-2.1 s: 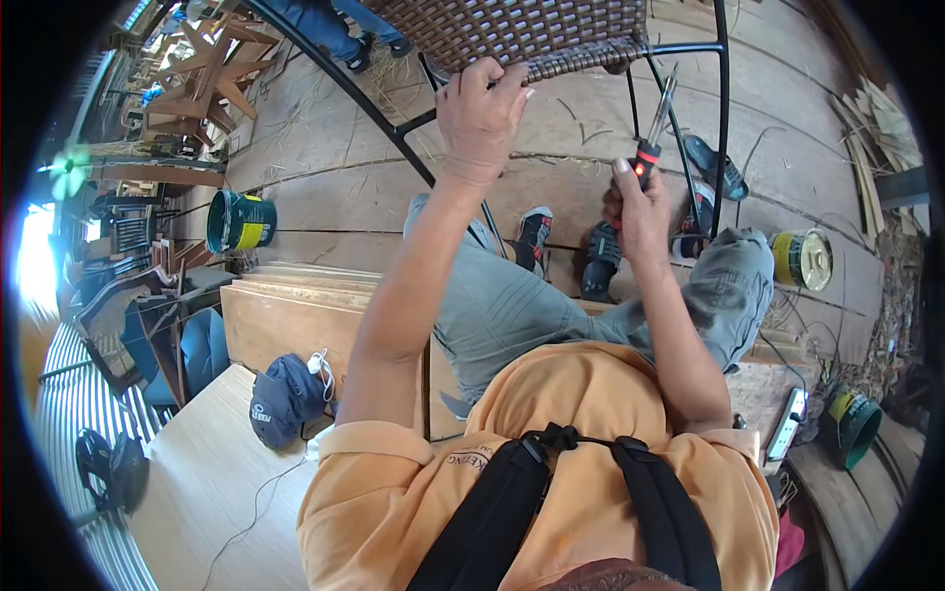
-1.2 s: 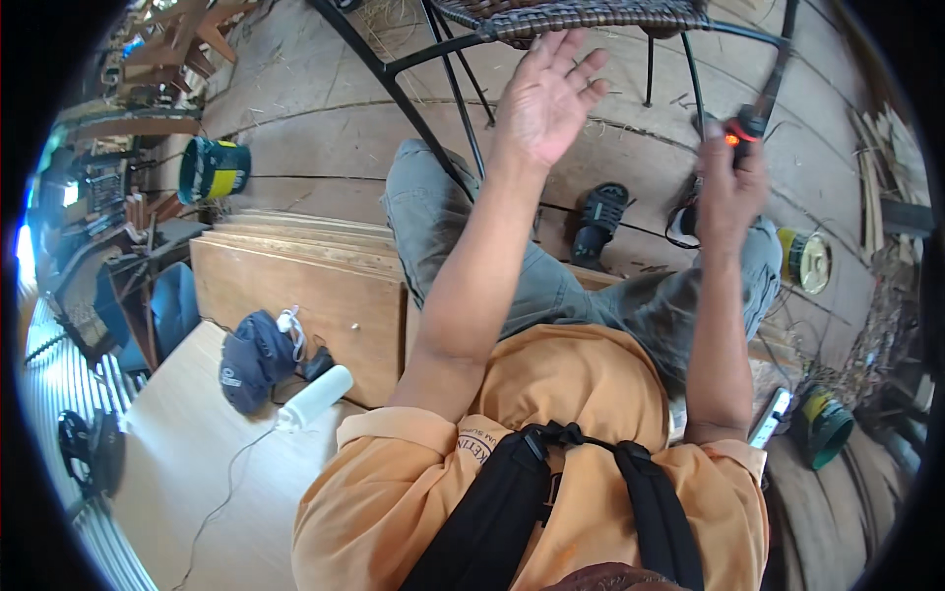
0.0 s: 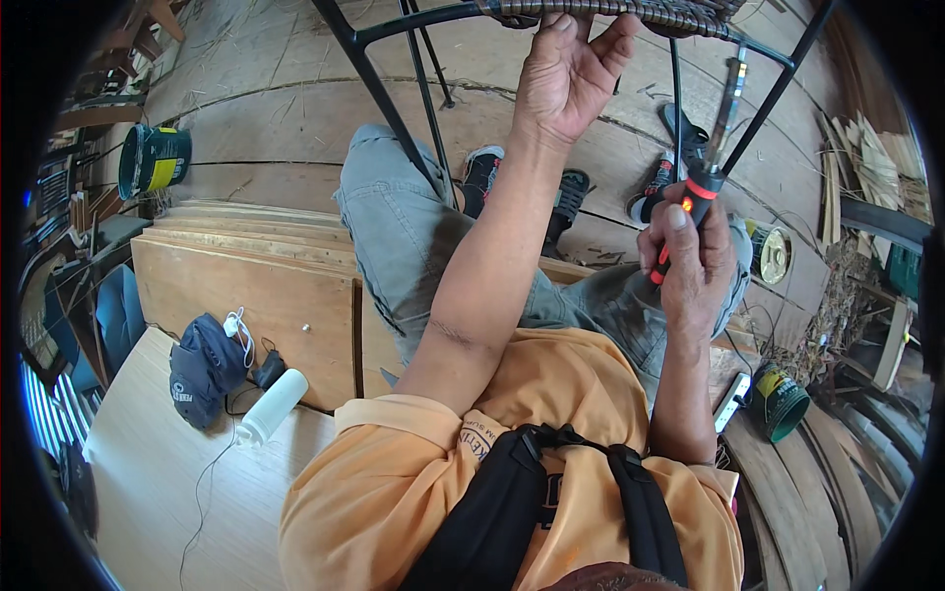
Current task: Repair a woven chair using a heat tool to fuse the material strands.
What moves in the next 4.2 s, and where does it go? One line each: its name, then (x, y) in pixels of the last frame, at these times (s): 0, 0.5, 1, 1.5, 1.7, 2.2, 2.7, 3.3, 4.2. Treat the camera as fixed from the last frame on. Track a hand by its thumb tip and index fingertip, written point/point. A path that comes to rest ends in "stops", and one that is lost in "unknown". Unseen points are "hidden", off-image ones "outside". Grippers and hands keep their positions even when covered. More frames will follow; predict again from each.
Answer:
brown woven chair with black metal frame: (620, 7) (616, 7) (617, 8) (613, 14) (617, 14) (615, 11) (610, 6) outside outside
red and black soldering iron: (704, 183) (610, 161) (611, 151) (609, 150) (615, 147) (636, 142) (642, 140) (731, 85) (587, 20)
left hand: (568, 16)/outside (573, 11)/(597, 3) (568, 11)/(593, 0) (568, 10)/(592, 2) (566, 12)/(590, 1) (569, 12)/(590, 0) (565, 16)/outside (571, 25)/(583, 4) (552, 34)/(567, 14)
right hand: (678, 206)/(670, 198) (602, 190)/(596, 193) (603, 176)/(596, 185) (597, 177)/(598, 198) (610, 173)/(608, 194) (632, 170)/(640, 193) (638, 170)/(648, 188) (665, 82)/(712, 78) (562, 29)/(608, 18)

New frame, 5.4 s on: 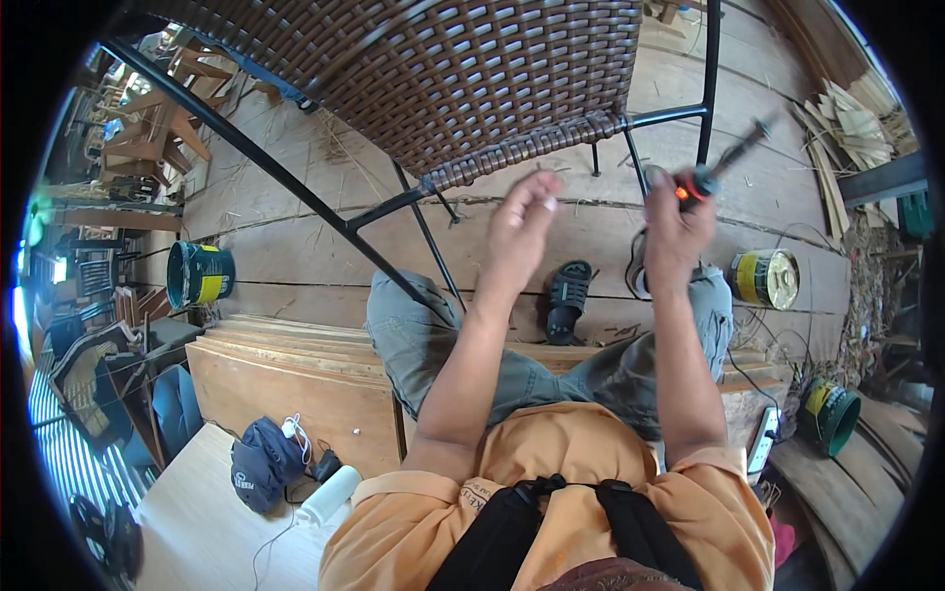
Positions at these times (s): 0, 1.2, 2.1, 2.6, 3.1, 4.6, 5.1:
brown woven chair with black metal frame: (480, 62) (480, 62) (480, 62) (487, 83) (499, 79) (459, 13) outside
red and black soldering iron: (698, 185) (710, 231) (511, 322) (528, 318) (543, 318) (888, 210) (750, 207)
left hand: (547, 199)/(544, 170) (594, 228)/(590, 165) (537, 325)/(533, 301) (552, 321)/(549, 300) (562, 323)/(561, 306) (429, 147)/(400, 134) (463, 161)/(435, 170)
right hand: (651, 176)/(666, 184) (680, 229)/(682, 236) (566, 202)/(557, 214) (554, 184)/(552, 199) (643, 179)/(620, 205) (861, 208)/(864, 181) (738, 215)/(723, 210)

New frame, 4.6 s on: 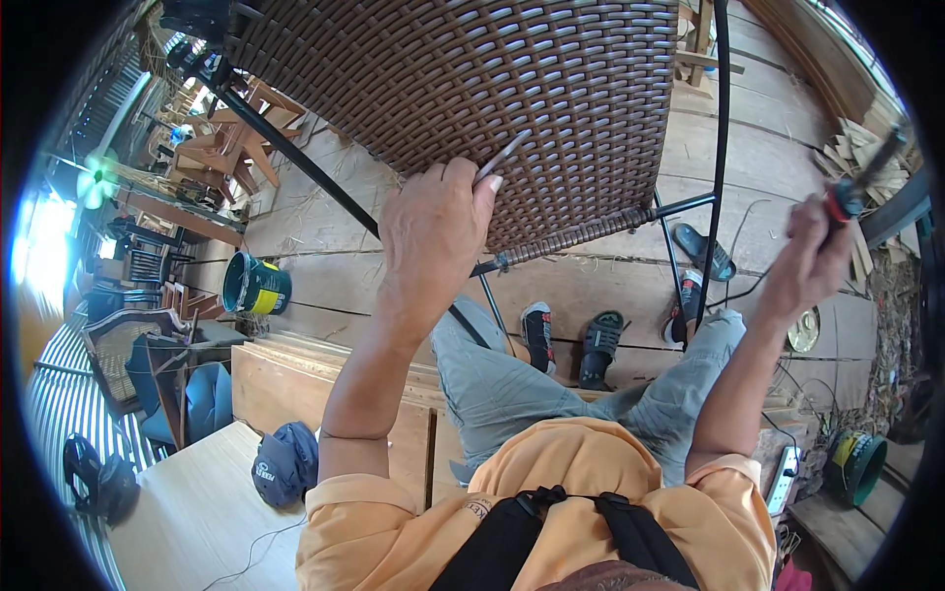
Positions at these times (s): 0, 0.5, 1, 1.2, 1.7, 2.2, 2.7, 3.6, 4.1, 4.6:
brown woven chair with black metal frame: (509, 96) (521, 88) (543, 148) (533, 144) (556, 161) (477, 75) (494, 78) (662, 37) (631, 60) (552, 65)
red and black soldering iron: (845, 199) (726, 227) (558, 270) (546, 273) (547, 263) (752, 249) hidden hidden hidden hidden
left hand: (488, 185)/(469, 174) (510, 190)/(492, 195) (645, 86)/(594, 115) (658, 102)/(603, 119) (659, 99)/(629, 114) (556, 233)/(558, 220) (349, 187)/(378, 178) (422, 42)/(443, 68) (387, 134)/(423, 148) (351, 159)/(329, 129)
right hand: (817, 205)/(821, 183) (715, 234)/(705, 233) (546, 285)/(547, 293) (534, 290)/(535, 303) (532, 283)/(525, 288) (734, 265)/(735, 260) unknown

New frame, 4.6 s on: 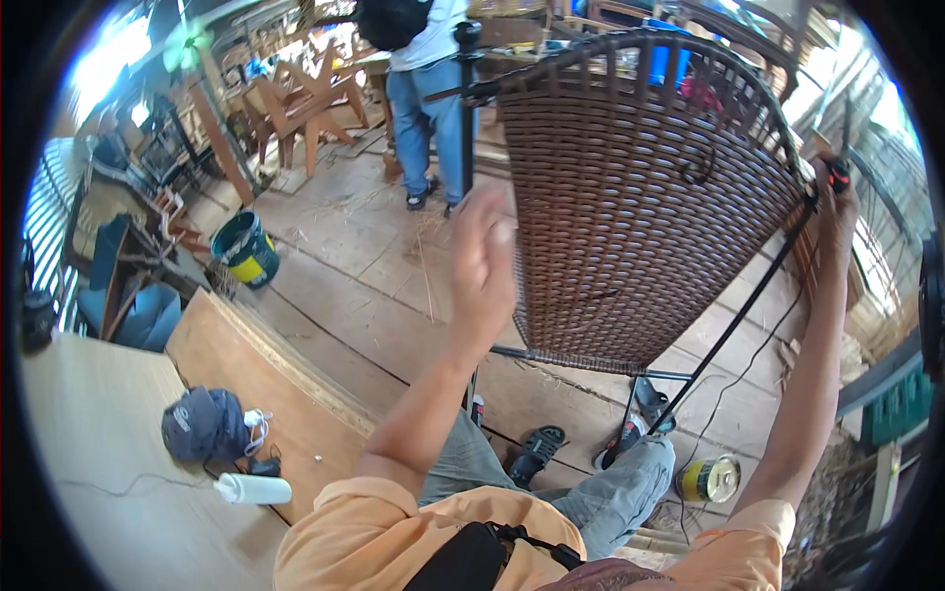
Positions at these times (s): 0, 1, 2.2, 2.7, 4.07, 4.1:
brown woven chair with black metal frame: (620, 222) (600, 228) (592, 231) (589, 237) stops
red and black soldering iron: (837, 173) (663, 289) (558, 261) (554, 262) (713, 345) (715, 345)
left hand: (496, 219)/(485, 186) (539, 137)/(557, 143) (510, 134)/(544, 134) (519, 140)/(545, 134) (533, 123)/(561, 125) (533, 127)/(557, 127)
right hand: (821, 167)/(820, 157) (638, 293)/(640, 293) (544, 273)/(547, 288) (541, 272)/(541, 287) (697, 353)/(680, 337) (700, 354)/(684, 338)

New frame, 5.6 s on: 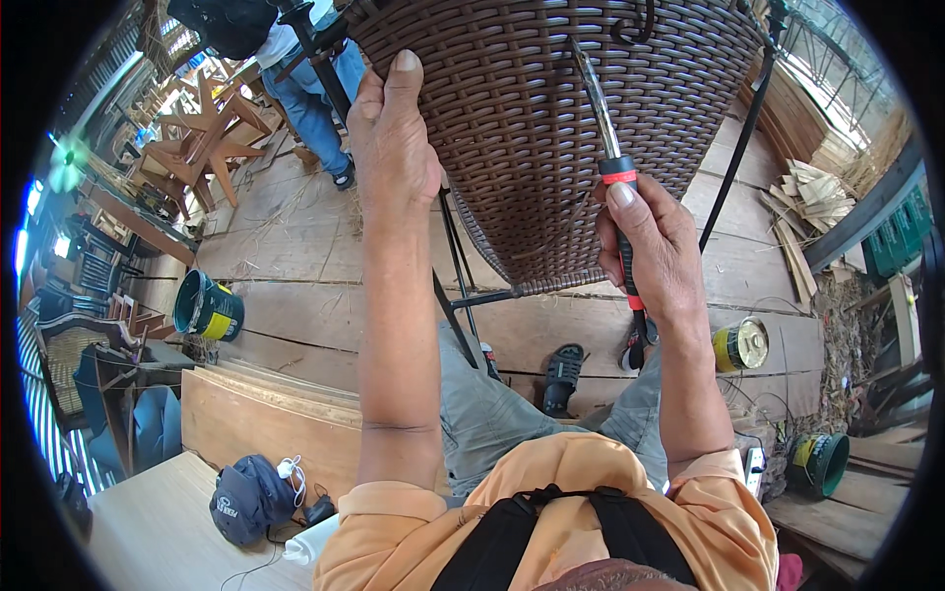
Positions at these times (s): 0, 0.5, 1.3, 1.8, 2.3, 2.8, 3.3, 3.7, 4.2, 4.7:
brown woven chair with black metal frame: (554, 133) (554, 130) (602, 132) (602, 132) (553, 124) (548, 124) (549, 125) stops
red and black soldering iron: (617, 171) (613, 173) (727, 231) (614, 211) (536, 194) (509, 187) (499, 185) (493, 187) (494, 188) (798, 239)
left hand: (410, 55)/(405, 40) (411, 57)/(414, 40) (559, 123)/(493, 53) (445, 120)/(398, 85) (377, 68)/(423, 50) (381, 66)/(422, 53) (394, 66)/(422, 53) (396, 64)/(425, 57) (392, 63)/(433, 53) (408, 57)/(427, 44)
right hand: (616, 182)/(604, 212) (609, 188)/(595, 204) (716, 244)/(696, 234) (610, 225)/(594, 231) (532, 207)/(534, 233) (500, 203)/(503, 223) (492, 200)/(495, 223) (493, 198)/(494, 229) (498, 200)/(492, 232) (814, 252)/(778, 240)

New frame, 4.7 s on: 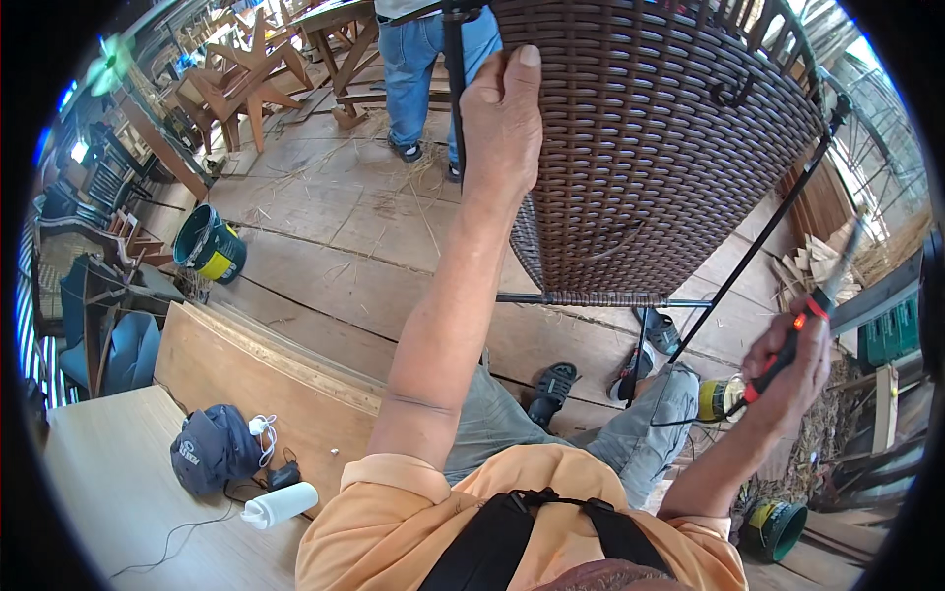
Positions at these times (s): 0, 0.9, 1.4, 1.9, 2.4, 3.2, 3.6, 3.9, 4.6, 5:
brown woven chair with black metal frame: (638, 155) (679, 165) (725, 177) (752, 218) (639, 180) (729, 321) (736, 331) (734, 323) (742, 402) (717, 372)
red and black soldering iron: (814, 306) (882, 190) (892, 279) (888, 352) hidden hidden hidden hidden (890, 434) (861, 427)
left hand: (529, 50)/(540, 43) (505, 51)/(494, 40) (634, 13)/(621, 9) (768, 22)/(739, 40) outside/(695, 5) (872, 232)/(843, 249) (810, 258)/(805, 224) (520, 466)/(538, 456) (536, 485)/(556, 495) (553, 440)/(557, 453)
right hand: (825, 319)/(796, 303) (861, 168)/(867, 171) unknown

